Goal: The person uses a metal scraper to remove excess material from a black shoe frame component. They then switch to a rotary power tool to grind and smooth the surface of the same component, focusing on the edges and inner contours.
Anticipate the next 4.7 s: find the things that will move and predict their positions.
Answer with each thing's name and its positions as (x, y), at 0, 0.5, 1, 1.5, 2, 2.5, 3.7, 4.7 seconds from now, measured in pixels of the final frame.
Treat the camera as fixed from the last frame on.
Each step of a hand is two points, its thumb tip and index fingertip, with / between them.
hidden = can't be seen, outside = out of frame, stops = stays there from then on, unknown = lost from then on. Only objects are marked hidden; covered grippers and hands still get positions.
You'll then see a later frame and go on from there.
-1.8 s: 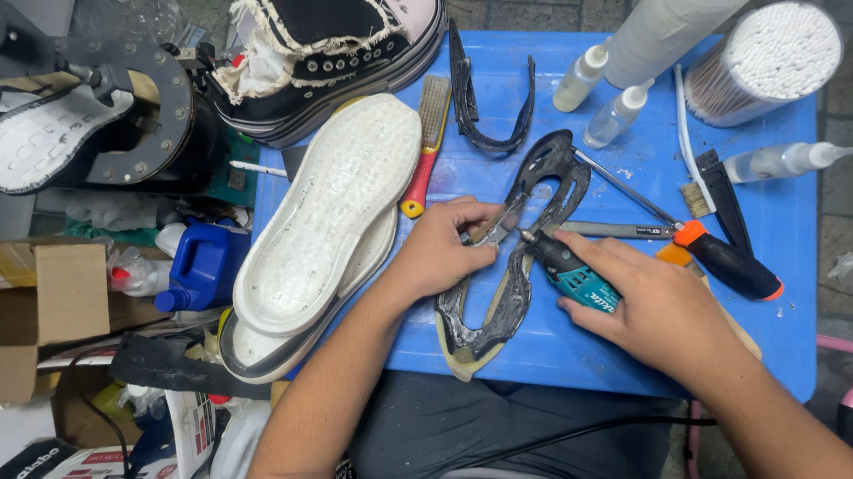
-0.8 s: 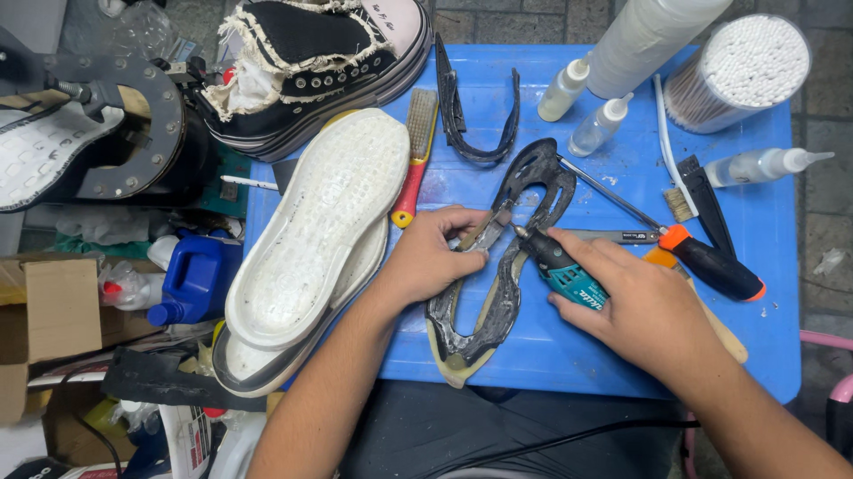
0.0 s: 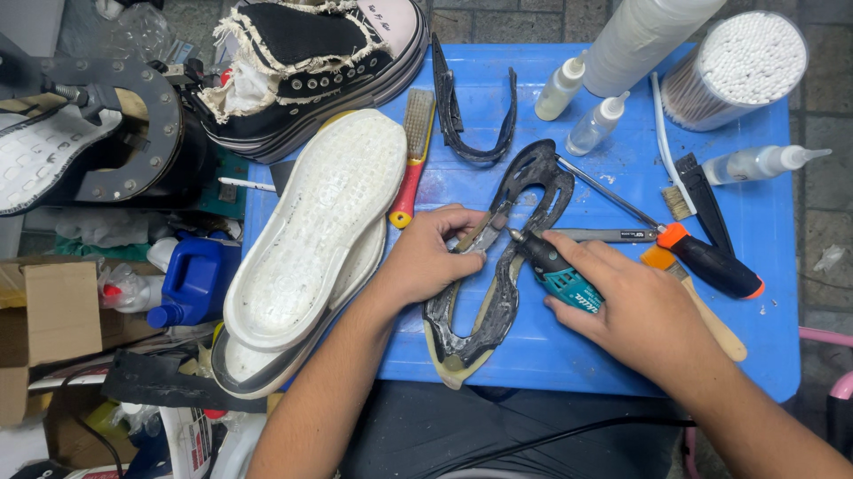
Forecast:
teal and black rotary tool: (566, 279) (567, 282) (561, 285) (566, 286) (560, 290) (551, 300) (550, 298) (607, 336)
left hand: (481, 263)/(497, 226) (482, 264)/(499, 226) (482, 262)/(499, 226) (485, 256)/(499, 225) (472, 207)/(495, 226) (464, 202)/(492, 214) (435, 192)/(493, 209) (487, 220)/(495, 213)
right hand: (552, 308)/(544, 229) (547, 311)/(544, 230) (547, 314)/(538, 235) (548, 313)/(545, 235) (543, 318)/(538, 240) (539, 327)/(526, 251) (537, 325)/(524, 248) (594, 370)/(566, 286)

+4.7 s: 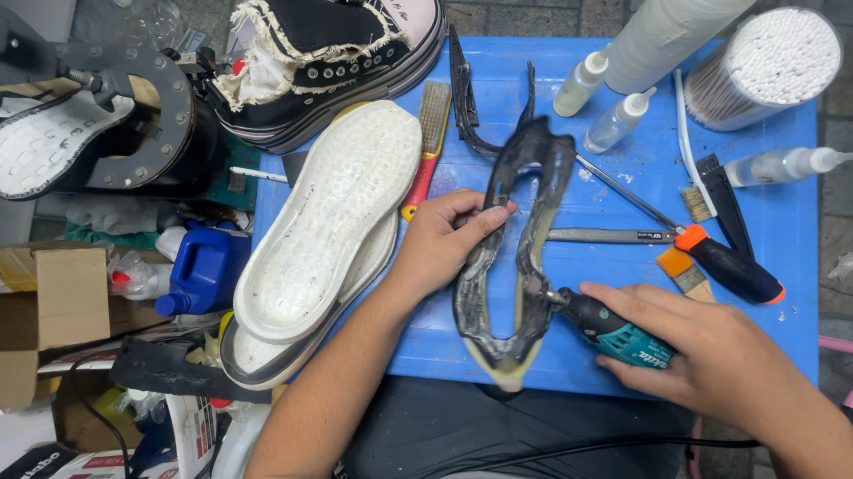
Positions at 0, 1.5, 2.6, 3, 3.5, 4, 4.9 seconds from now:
teal and black rotary tool: (624, 338) (585, 299) (580, 315) (591, 304) (589, 305) (590, 294) (583, 296)
left hand: (503, 216)/(511, 209) (503, 213)/(500, 219) (503, 217)/(485, 172) (504, 225)/(510, 206) (495, 212)/(505, 194) stops
right hand: (610, 372)/(582, 286) (581, 333)/(547, 254) (583, 346)/(543, 268) (581, 335)/(555, 255) (594, 337)/(558, 264) (579, 324)/(553, 248) (575, 323)/(552, 252)

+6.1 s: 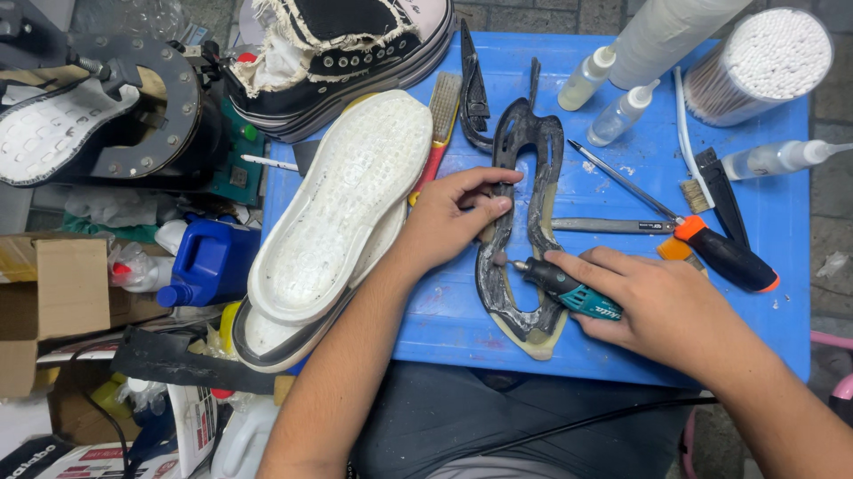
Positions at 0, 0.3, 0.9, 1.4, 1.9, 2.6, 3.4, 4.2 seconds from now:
teal and black rotary tool: (581, 295) (578, 291) (567, 300) (566, 295) (559, 308) (567, 301) (576, 301) (573, 314)
left hand: (507, 206)/(518, 177) (510, 218)/(512, 161) (510, 216)/(497, 166) (510, 215)/(497, 174) (511, 216)/(495, 175) (510, 215)/(505, 173) (508, 216)/(497, 179) (509, 217)/(484, 196)
right hand: (577, 324)/(543, 250) (577, 320)/(548, 247) (570, 326)/(530, 256) (572, 322)/(534, 255) (569, 336)/(522, 268) (577, 328)/(535, 263) (587, 326)/(546, 260) (581, 337)/(534, 273)

